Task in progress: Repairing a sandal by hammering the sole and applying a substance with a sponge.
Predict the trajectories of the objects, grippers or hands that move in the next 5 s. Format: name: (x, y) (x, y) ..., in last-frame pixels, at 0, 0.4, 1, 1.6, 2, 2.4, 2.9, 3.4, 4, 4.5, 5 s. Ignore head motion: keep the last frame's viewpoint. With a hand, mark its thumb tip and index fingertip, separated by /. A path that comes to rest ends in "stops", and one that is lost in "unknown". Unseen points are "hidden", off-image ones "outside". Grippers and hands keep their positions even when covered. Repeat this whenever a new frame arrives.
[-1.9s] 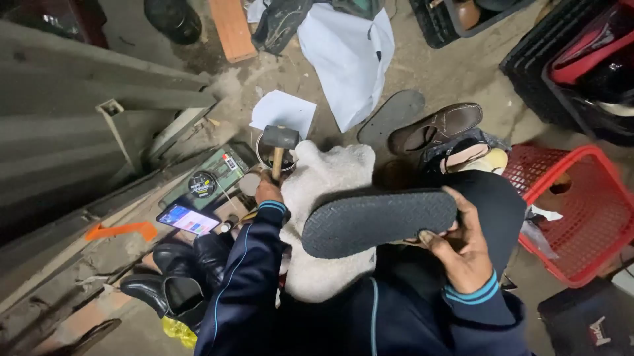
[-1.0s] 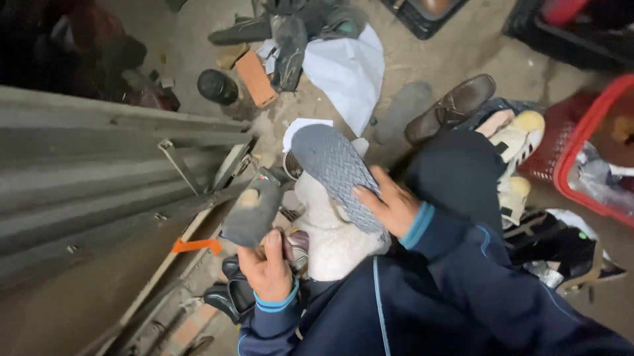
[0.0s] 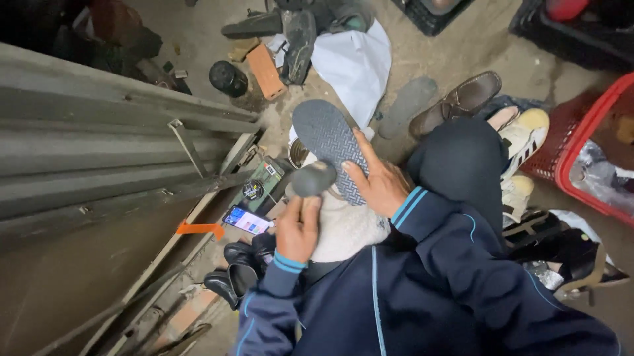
black rubber mallet with wooden handle: (312, 181) (295, 187) (273, 185) (274, 185) (300, 185) (272, 192) (311, 191) (314, 194) (304, 192) (292, 188) (292, 178)
tan sandal with dark treaded sole: (334, 148) (340, 167) (341, 167) (341, 168) (369, 183) (382, 187) (373, 161) (374, 154) (352, 154) (349, 164) (358, 180)
left hand: (315, 200)/(311, 214) (299, 206)/(293, 225) (287, 207)/(283, 229) (289, 203)/(289, 209) (304, 203)/(302, 193) (291, 211)/(291, 211) (312, 208)/(313, 205) (325, 214)/(310, 191) (319, 202)/(286, 179) (305, 202)/(271, 178) (301, 192)/(271, 164)
right hand: (347, 163)/(355, 130) (356, 184)/(361, 148) (360, 183)/(362, 147) (364, 187)/(362, 149) (386, 198)/(375, 156) (393, 188)/(377, 155) (395, 147)/(402, 105) (366, 155)/(368, 147) (348, 147)/(367, 139) (350, 162)/(367, 146) (351, 170)/(346, 138)

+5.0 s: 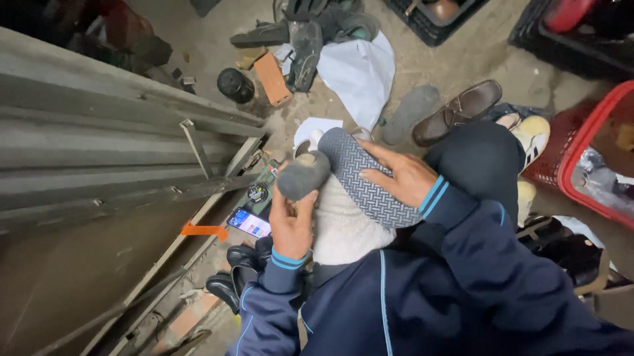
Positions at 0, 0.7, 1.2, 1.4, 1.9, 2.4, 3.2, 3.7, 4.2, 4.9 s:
black rubber mallet with wooden handle: (302, 176) (301, 176) (312, 182) (310, 176) (315, 164) (335, 166) (322, 158) (310, 156) (299, 186) (306, 186)
tan sandal with dark treaded sole: (367, 179) (372, 177) (383, 185) (384, 183) (383, 181) (386, 185) (375, 188) (370, 189) (355, 183) (358, 185)
left hand: (310, 191)/(282, 163) (315, 189)/(291, 165) (331, 203)/(292, 163) (326, 189)/(297, 161) (325, 178)/(303, 155) (350, 182)/(328, 174) (342, 174)/(307, 159) (327, 171)/(307, 166) (326, 195)/(309, 202) (325, 198)/(304, 174)
right hand: (360, 169)/(355, 139) (367, 169)/(357, 143) (375, 176)/(363, 151) (375, 173)/(361, 151) (368, 172)/(357, 149) (370, 175)/(360, 151) (358, 175)/(353, 156) (359, 177)/(352, 157) (354, 173)/(350, 151) (349, 176)/(358, 150)

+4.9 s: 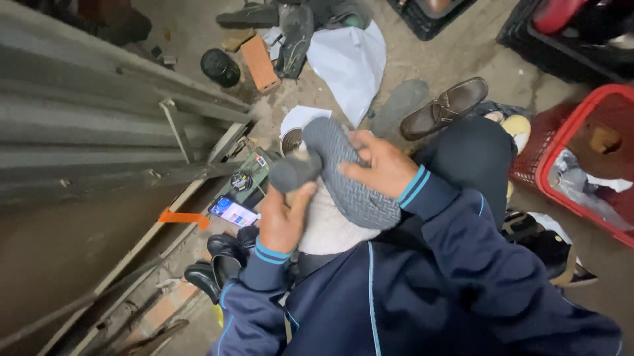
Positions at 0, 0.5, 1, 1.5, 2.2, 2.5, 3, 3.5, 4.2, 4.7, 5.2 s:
black rubber mallet with wooden handle: (294, 173) (289, 144) (301, 173) (307, 194) (293, 163) (295, 169) (314, 179) (317, 177) (283, 156) (290, 143) (289, 147)
tan sandal with dark treaded sole: (347, 174) (334, 142) (344, 141) (355, 120) (358, 115) (366, 118) (373, 124) (365, 127) (347, 156) (346, 168) (346, 171)
left hand: (313, 186)/(292, 161) (302, 163)/(289, 162) (312, 191)/(299, 172) (313, 206)/(303, 181) (308, 176)/(295, 166) (304, 186)/(291, 167) (310, 193)/(302, 168) (314, 194)/(306, 168) (293, 172)/(268, 142) (297, 157)/(282, 135) (298, 152)/(290, 156)
right hand: (338, 165)/(348, 139) (332, 131)/(352, 121) (342, 126)/(364, 118) (362, 115)/(381, 106) (364, 104)/(385, 101) (370, 113)/(392, 114) (376, 123)/(401, 124) (359, 128)/(359, 100) (341, 140)/(339, 116) (340, 149)/(349, 131) (347, 147)/(354, 134)

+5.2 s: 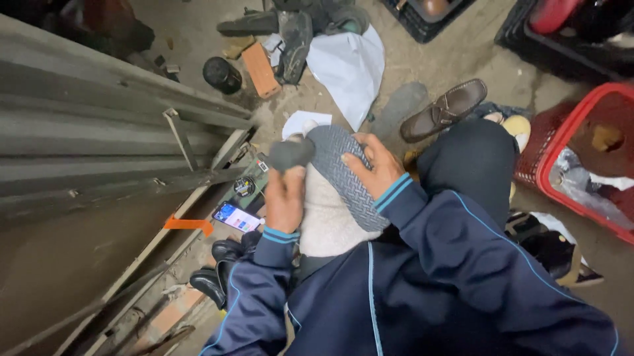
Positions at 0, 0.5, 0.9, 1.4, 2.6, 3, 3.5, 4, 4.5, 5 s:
black rubber mallet with wooden handle: (290, 154) (311, 177) (307, 192) (330, 205) (295, 164) (313, 187) (314, 202) (318, 211) (328, 221) (281, 192)
tan sandal with dark treaded sole: (347, 176) (349, 177) (350, 174) (353, 172) (333, 144) (335, 143) (337, 142) (340, 143) (344, 141) (356, 127)
left hand: (299, 158)/(291, 163) (317, 193)/(303, 172) (314, 208)/(296, 180) (331, 222)/(316, 191) (309, 180)/(295, 160) (319, 202)/(308, 183) (317, 220)/(308, 199) (319, 228)/(305, 203) (322, 241)/(310, 207) (294, 207)/(282, 188)
right hand: (347, 153)/(353, 139) (352, 157)/(360, 143) (353, 157)/(365, 142) (360, 160)/(372, 144) (339, 132)/(353, 130) (342, 131)/(354, 131) (346, 135)/(357, 132) (348, 135)/(359, 132) (353, 140)/(360, 136) (366, 140)/(393, 131)

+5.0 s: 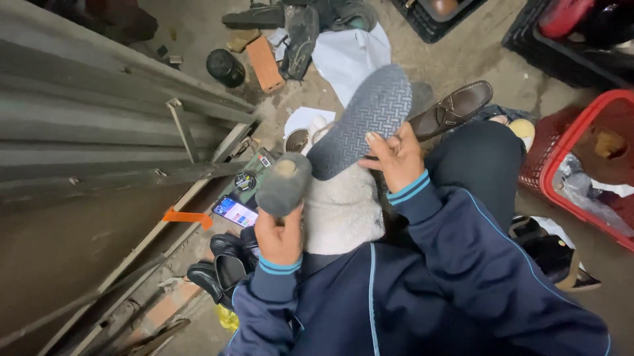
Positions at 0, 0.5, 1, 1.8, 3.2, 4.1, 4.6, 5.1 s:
black rubber mallet with wooden handle: (283, 186) (301, 177) (309, 178) (291, 170) (287, 159) (282, 173) (292, 187) (302, 188)
tan sandal with dark treaded sole: (361, 123) (377, 144) (377, 144) (364, 171) (344, 174) (344, 172) (342, 154) (342, 149)
left hand: (296, 201)/(284, 182) (308, 192)/(300, 177) (314, 194)/(307, 174) (297, 182)/(294, 169) (297, 174)/(287, 156) (297, 190)/(291, 182) (301, 206)/(301, 207) (311, 202)/(304, 188)
right hand: (371, 137)/(397, 129) (384, 161)/(396, 147) (373, 206)/(377, 210) (360, 167)/(367, 138) (338, 158)/(343, 126) (341, 155)/(350, 125) (342, 138)/(355, 108) (341, 132)/(363, 104)

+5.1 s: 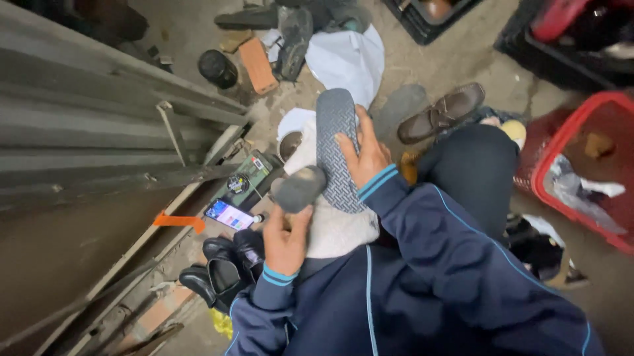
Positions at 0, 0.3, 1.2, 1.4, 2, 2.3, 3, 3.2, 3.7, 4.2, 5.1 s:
black rubber mallet with wooden handle: (297, 190) (314, 200) (319, 216) (321, 208) (276, 187) (288, 182) (290, 176) (355, 235) (337, 223) (290, 187) (279, 197)
tan sandal with dark treaded sole: (338, 150) (341, 152) (341, 150) (341, 150) (326, 141) (344, 156) (344, 178) (327, 174) (322, 175) (330, 179) (345, 186)
left hand: (307, 205)/(299, 190) (316, 216)/(308, 195) (319, 234)/(305, 205) (321, 226)/(307, 198) (289, 205)/(278, 188) (296, 199)/(276, 174) (298, 199)/(289, 178) (344, 249)/(338, 209) (334, 242)/(328, 209) (300, 210)/(297, 205) (289, 213)/(286, 205)
right hand: (337, 134)/(358, 105) (340, 134)/(361, 106) (347, 139)/(365, 113) (345, 142)/(363, 115) (326, 164)/(339, 121) (336, 183)/(324, 151) (367, 208)/(372, 171) (371, 210)/(360, 164) (366, 218)/(358, 174) (367, 210)/(361, 171) (384, 219)/(380, 182)

